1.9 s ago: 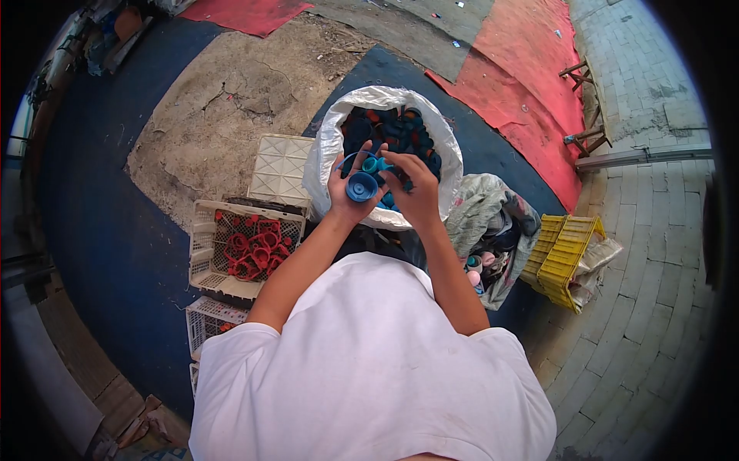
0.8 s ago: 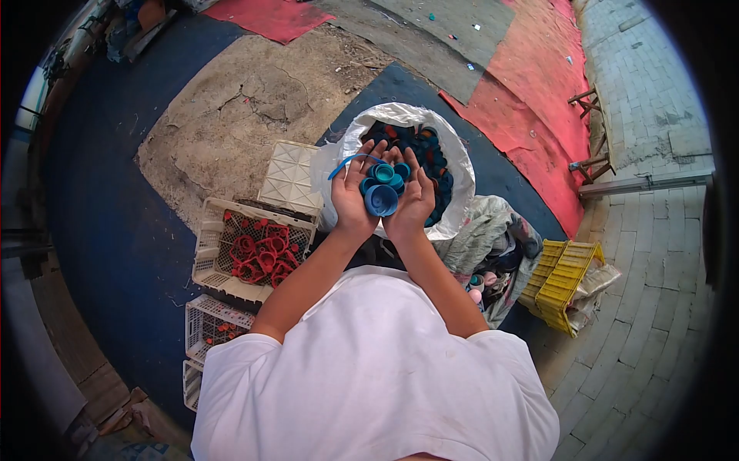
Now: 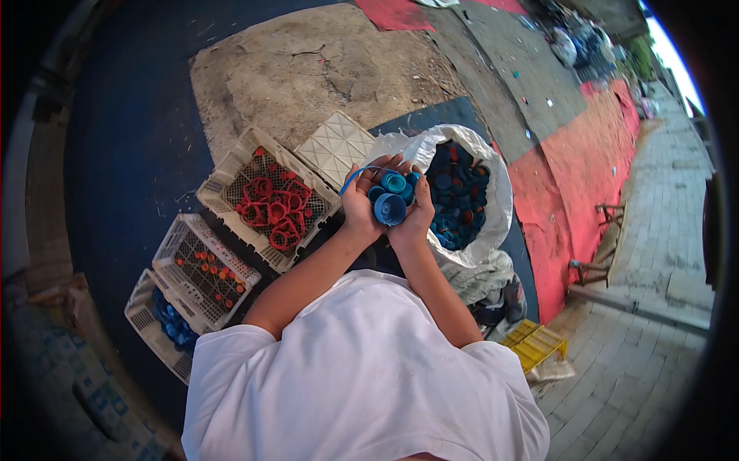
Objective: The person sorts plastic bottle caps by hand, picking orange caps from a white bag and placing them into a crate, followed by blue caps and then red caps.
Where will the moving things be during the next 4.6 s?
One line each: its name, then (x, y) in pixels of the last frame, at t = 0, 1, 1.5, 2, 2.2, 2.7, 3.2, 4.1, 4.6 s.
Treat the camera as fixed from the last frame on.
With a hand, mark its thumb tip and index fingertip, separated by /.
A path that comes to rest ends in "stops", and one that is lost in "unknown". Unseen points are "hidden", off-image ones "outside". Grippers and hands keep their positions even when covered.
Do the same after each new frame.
bunch of blue and teal caps: (391, 197) (289, 330) (245, 393) (226, 411) (213, 405) (193, 372) (187, 358) hidden hidden
left hand: (357, 164)/(389, 156) (260, 340)/(265, 330) (228, 407)/(226, 398) (216, 421)/(208, 412) (203, 415)/(196, 403) (183, 376)/(184, 367) (180, 367)/(191, 360) (162, 378)/(165, 374) (163, 376)/(166, 374)
right hand: (425, 179)/(414, 168) (279, 306)/(278, 306) (230, 378)/(230, 372) (211, 399)/(213, 401) (198, 394)/(200, 396) (185, 362)/(186, 363) (187, 358)/(194, 355) (201, 370)/(201, 364) (218, 384)/(214, 378)

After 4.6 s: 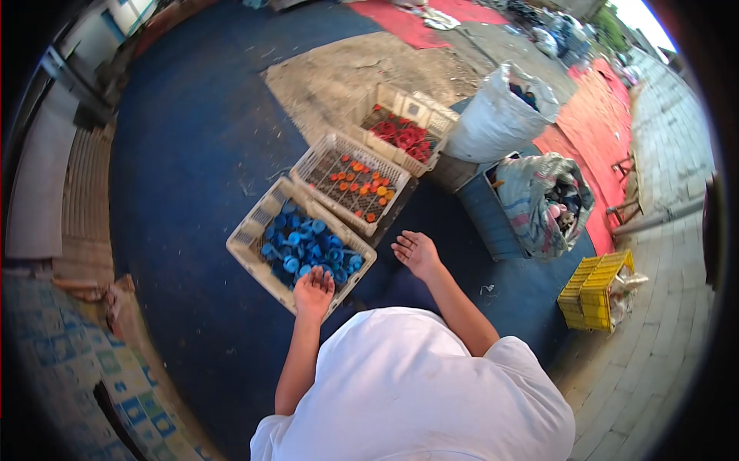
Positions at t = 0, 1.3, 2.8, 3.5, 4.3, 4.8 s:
dark blue cap: hidden hidden hidden (529, 73) (512, 77) (513, 78)
left hand: (307, 274)/(314, 269) (484, 144)/(490, 147) (501, 66)/(507, 72) (524, 65)/(527, 72) (507, 69)/(509, 71) (508, 70)/(509, 71)
right hand: (413, 234)/(403, 233) (540, 182)/(536, 181) (513, 87)/(513, 86) (535, 79)/(535, 75) (513, 102)/(512, 93) (527, 77)/(528, 72)

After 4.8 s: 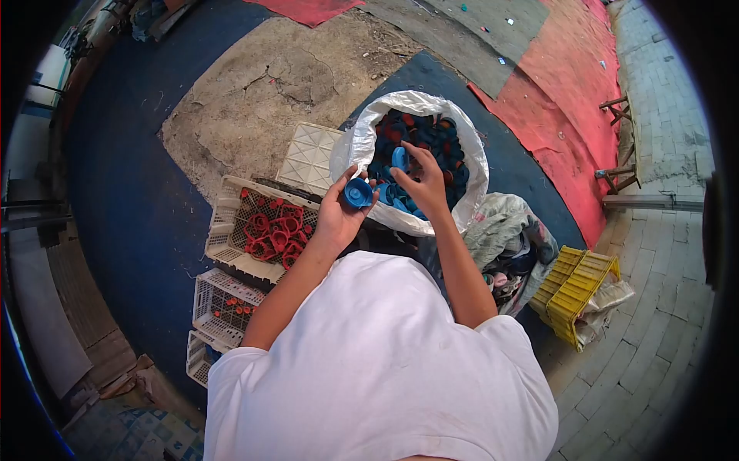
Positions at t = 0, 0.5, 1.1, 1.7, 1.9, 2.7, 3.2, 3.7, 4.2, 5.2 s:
blue round cap: (400, 159) (349, 204) (344, 202) (347, 201) (351, 204) (352, 207) (353, 206) (353, 204) (354, 203) (360, 200)
tall light blue cap: hidden (388, 194) (388, 194) (393, 166) (372, 179) (367, 183) (368, 183) stops
shallow blue cap: hidden hidden hidden hidden hidden hidden (428, 185) (441, 184) (449, 181) (372, 170)
left hand: (344, 178)/(354, 167) (325, 177)/(352, 162) (320, 175)/(347, 158) (326, 172)/(358, 154) stops
right hand: (394, 174)/(402, 146) (386, 193)/(390, 165) (399, 211)/(405, 200) (395, 187)/(403, 162) (373, 201)/(379, 172) (421, 216)/(423, 206) (434, 182)/(436, 179) (449, 182)/(445, 177) (458, 182)/(451, 180) (379, 193)/(377, 179)

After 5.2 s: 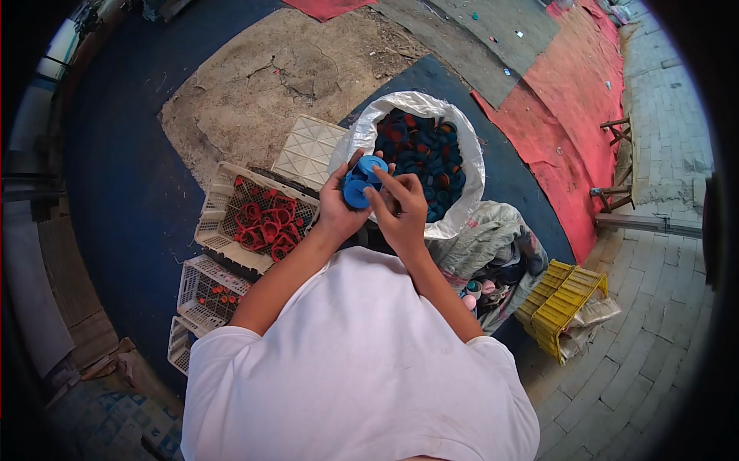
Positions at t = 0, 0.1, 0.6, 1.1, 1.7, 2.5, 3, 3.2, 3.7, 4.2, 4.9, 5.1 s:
dark blue cap: (357, 179) (357, 179) (370, 173) (328, 215) hidden hidden hidden hidden hidden hidden hidden hidden
blue round cap: (357, 195) (358, 194) (379, 193) (342, 228) hidden hidden hidden hidden hidden hidden hidden hidden
shallow blue cap: (372, 166) (372, 166) (398, 169) (354, 197) (281, 327) (274, 429) (233, 419) (213, 402) hidden hidden hidden hidden
left hand: (345, 164)/(363, 147) (345, 164)/(365, 147) (348, 166)/(370, 144) (306, 216)/(318, 196) (266, 352)/(264, 337) (281, 438)/(274, 432) (242, 429)/(236, 422) (219, 413)/(216, 406) (183, 395)/(191, 384) (209, 405)/(213, 395) (200, 395)/(202, 392) (211, 399)/(213, 398)
right hand: (376, 189)/(376, 175) (387, 184)/(396, 162) (421, 167)/(404, 141) (370, 191)/(350, 176) (282, 317)/(267, 310) (269, 432)/(267, 425) (230, 422)/(230, 420) (214, 405)/(212, 402) (183, 372)/(192, 365) (211, 390)/(216, 387) (228, 405)/(228, 401) (244, 410)/(242, 405)

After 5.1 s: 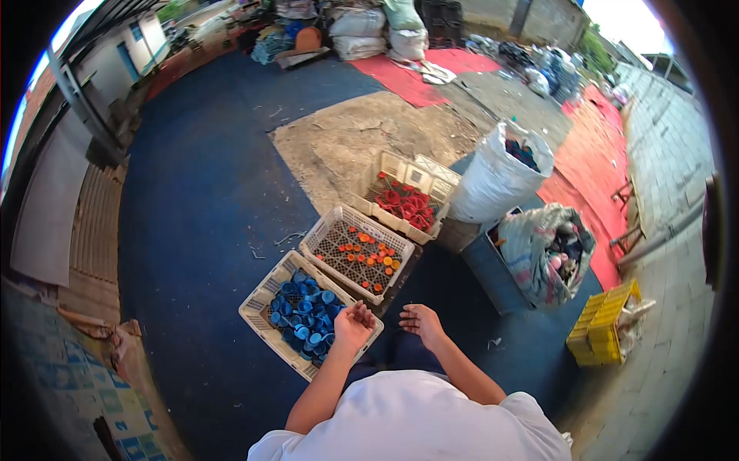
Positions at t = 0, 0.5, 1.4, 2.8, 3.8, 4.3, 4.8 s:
left hand: (352, 309)/(361, 304) (400, 280)/(408, 277) (489, 186)/(494, 185) (506, 136)/(510, 143) (505, 131)/(509, 134) (495, 136)/(501, 138) (494, 135)/(500, 137)
right hand: (413, 308)/(405, 309) (464, 279)/(458, 278) (530, 215)/(528, 216) (511, 145)/(512, 147) (516, 138)/(514, 141) (496, 148)/(495, 143) (507, 145)/(508, 143)

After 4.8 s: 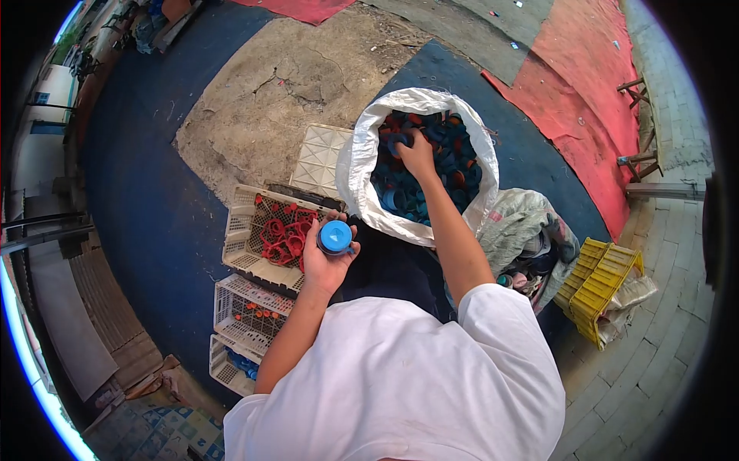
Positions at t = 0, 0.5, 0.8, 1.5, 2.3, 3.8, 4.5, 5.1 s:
wide bright blue cap: (335, 236) (347, 235) (339, 238) (337, 239) (367, 226) (383, 194) (382, 195) (365, 199)
blue cap with strap and collar: hidden hidden hidden (387, 161) (464, 177) (384, 229) (364, 227) (351, 225)
left hand: (315, 221)/(333, 214) (329, 216)/(347, 212) (320, 221)/(339, 216) (318, 222)/(336, 216) (351, 204)/(368, 201) (369, 194)/(372, 176) (357, 198)/(371, 177) (330, 199)/(350, 191)
right hand: (399, 143)/(404, 131) (386, 160)/(388, 148) (380, 155)/(385, 148) (392, 158)/(392, 155) (483, 184)/(469, 170) (392, 228)/(374, 209) (373, 235)/(351, 215) (378, 226)/(371, 201)

